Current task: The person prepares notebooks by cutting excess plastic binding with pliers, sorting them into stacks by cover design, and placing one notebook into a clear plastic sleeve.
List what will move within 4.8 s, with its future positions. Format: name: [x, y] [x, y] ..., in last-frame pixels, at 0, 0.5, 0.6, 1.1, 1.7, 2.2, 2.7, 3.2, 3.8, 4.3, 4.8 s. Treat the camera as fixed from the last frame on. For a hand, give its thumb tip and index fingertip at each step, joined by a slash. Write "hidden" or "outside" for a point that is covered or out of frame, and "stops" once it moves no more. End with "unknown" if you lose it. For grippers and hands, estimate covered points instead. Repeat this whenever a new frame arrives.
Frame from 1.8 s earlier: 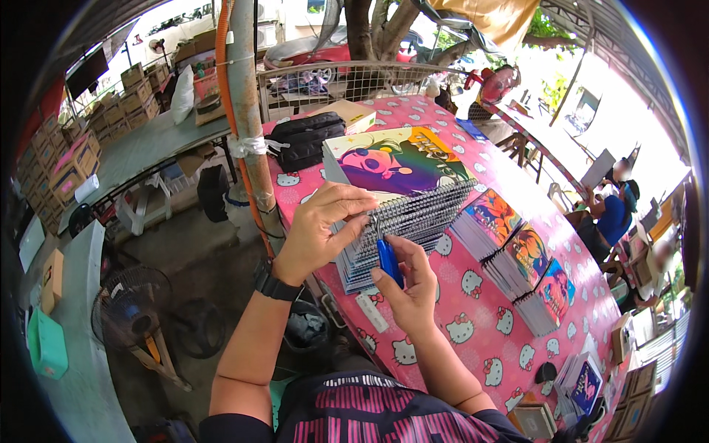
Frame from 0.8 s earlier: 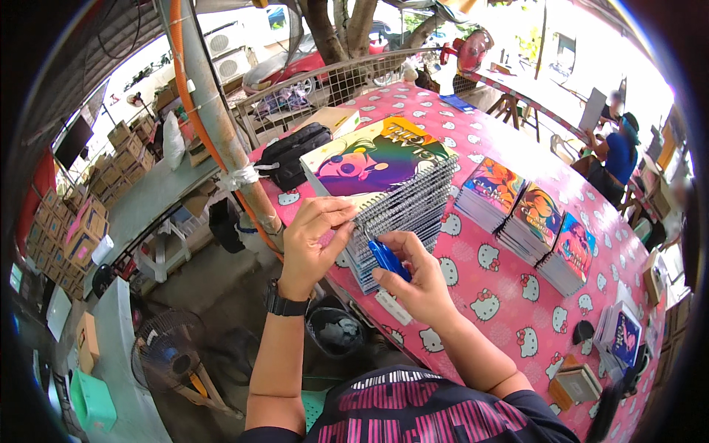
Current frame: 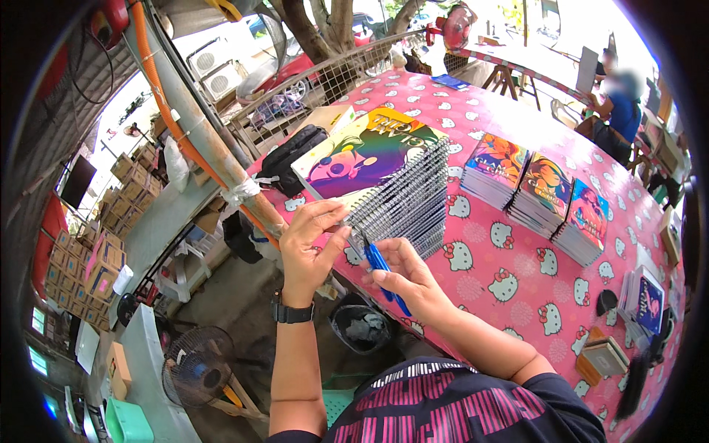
blue-handled cutting pliers: [378, 262] [381, 256] [380, 256] [379, 261] [383, 263] [383, 261] [384, 269] stops
left hand: [345, 229]/[344, 208] [280, 161]/[275, 145] [280, 151]/[282, 144] [302, 158]/[306, 149] stops
right hand: [374, 272]/[372, 250] [379, 268]/[383, 233] [379, 264]/[382, 233] [382, 276]/[383, 240] [384, 280]/[388, 245] [380, 282]/[382, 251] [387, 266]/[375, 262] [386, 273]/[377, 269] [388, 281]/[381, 264] [384, 280]/[384, 252] [388, 281]/[388, 257]

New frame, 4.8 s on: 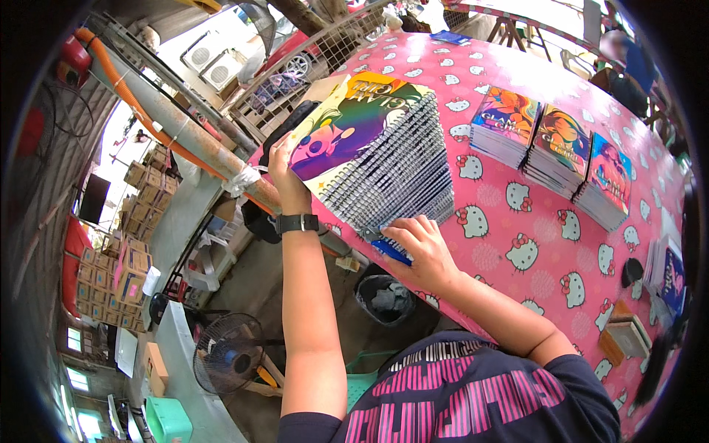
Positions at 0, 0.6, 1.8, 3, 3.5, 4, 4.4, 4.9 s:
blue-handled cutting pliers: [387, 247] [386, 248] [388, 248] [391, 251] [392, 256] [395, 256] stops
right hand: [390, 259]/[386, 233] [387, 261]/[386, 243] [389, 264]/[391, 237] [393, 264]/[391, 239] [391, 266]/[391, 242] [395, 263]/[395, 244] [398, 268]/[397, 245] [399, 271]/[401, 248]

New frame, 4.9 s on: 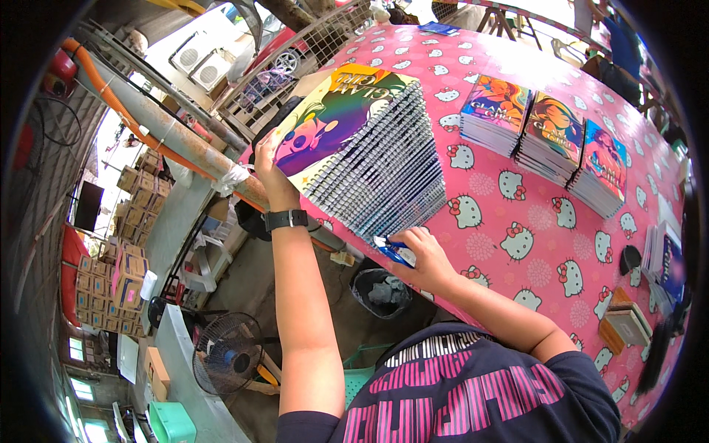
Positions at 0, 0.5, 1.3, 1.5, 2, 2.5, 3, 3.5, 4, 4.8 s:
blue-handled cutting pliers: [391, 249] [393, 256] [392, 255] [391, 253] [393, 251] [394, 256] [396, 256] stops

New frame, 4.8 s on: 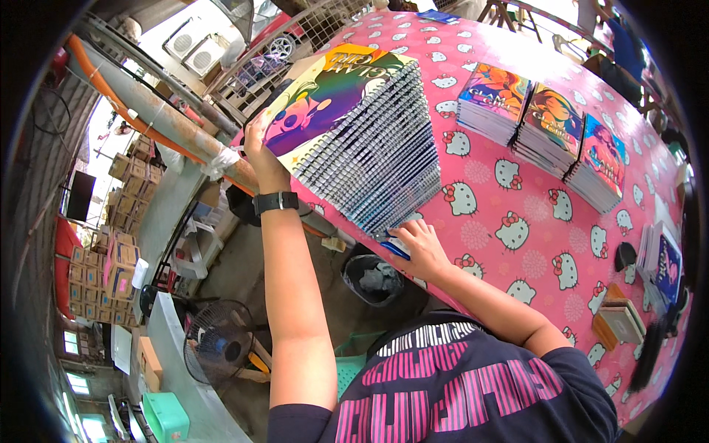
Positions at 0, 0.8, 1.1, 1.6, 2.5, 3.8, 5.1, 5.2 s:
right hand: [393, 255]/[392, 232] [394, 255]/[391, 232] [393, 254]/[390, 230] [392, 253]/[390, 242] [395, 258]/[394, 233] [389, 253]/[385, 249] [396, 256]/[395, 239] [396, 258]/[395, 236]

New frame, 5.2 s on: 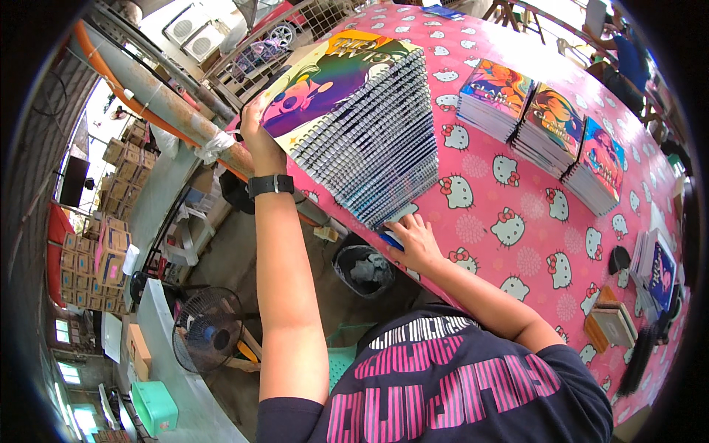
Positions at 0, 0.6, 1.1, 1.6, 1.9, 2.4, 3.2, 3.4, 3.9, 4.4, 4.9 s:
blue-handled cutting pliers: [390, 238] [388, 239] [388, 236] [389, 241] [403, 240] [403, 238] [490, 242] stops
tall stack of spiral notebooks with yellow-purple covers: [354, 116] [354, 116] [354, 116] [354, 116] [354, 116] [354, 116] [357, 126] [352, 132] [341, 141] [356, 144] [353, 140]
left hand: [257, 100]/[270, 91] [258, 100]/[270, 92] [258, 101]/[271, 94] [257, 101]/[269, 93] [260, 99]/[271, 91] [260, 95]/[272, 89] [337, 194]/[339, 185] [339, 202]/[341, 190] [341, 235]/[342, 229] [331, 200]/[331, 195] [332, 201]/[333, 192]
right hand: [390, 248]/[389, 226] [389, 249]/[387, 227] [388, 247]/[390, 230] [393, 252]/[389, 229] [391, 236]/[390, 234] [391, 236]/[397, 240] [449, 222]/[453, 206] [424, 188]/[429, 185] [412, 152]/[408, 153] [436, 177]/[431, 177] [424, 179]/[422, 179]

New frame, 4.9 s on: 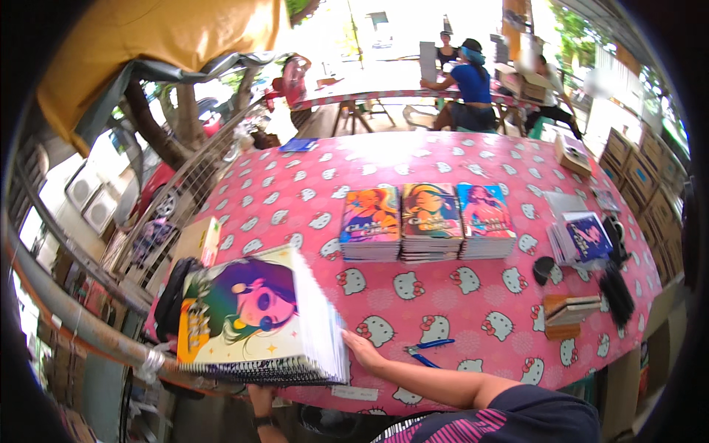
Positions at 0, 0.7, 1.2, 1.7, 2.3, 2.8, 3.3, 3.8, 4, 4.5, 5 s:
blue-handled cutting pliers: [423, 351] [423, 351] [423, 351] [423, 351] [423, 351] [423, 351] [418, 351] [415, 347] [410, 344] [357, 356] [310, 373]
tall stack of spiral notebooks with yellow-purple covers: [264, 319] [260, 308] [262, 300] [259, 303] [261, 302] [264, 300] [259, 306] [255, 309] [254, 307] [263, 306] [258, 347]
left hand: [272, 382]/[269, 372] [294, 390]/[281, 382] [296, 390]/[286, 378] [326, 394]/[313, 389] [326, 392]/[311, 390] [323, 391]/[309, 391] [327, 393]/[310, 389] [325, 393]/[310, 384] [326, 392]/[313, 387] [340, 393]/[328, 391] [284, 381]/[260, 370]
right hand: [341, 333]/[340, 329] [356, 325]/[343, 319] [354, 335]/[341, 321] [351, 331]/[341, 323] [349, 327]/[341, 318] [379, 335]/[370, 308] [430, 361]/[427, 339] [428, 346]/[411, 348] [425, 341]/[404, 347] [364, 365]/[355, 346] [332, 366]/[319, 335]

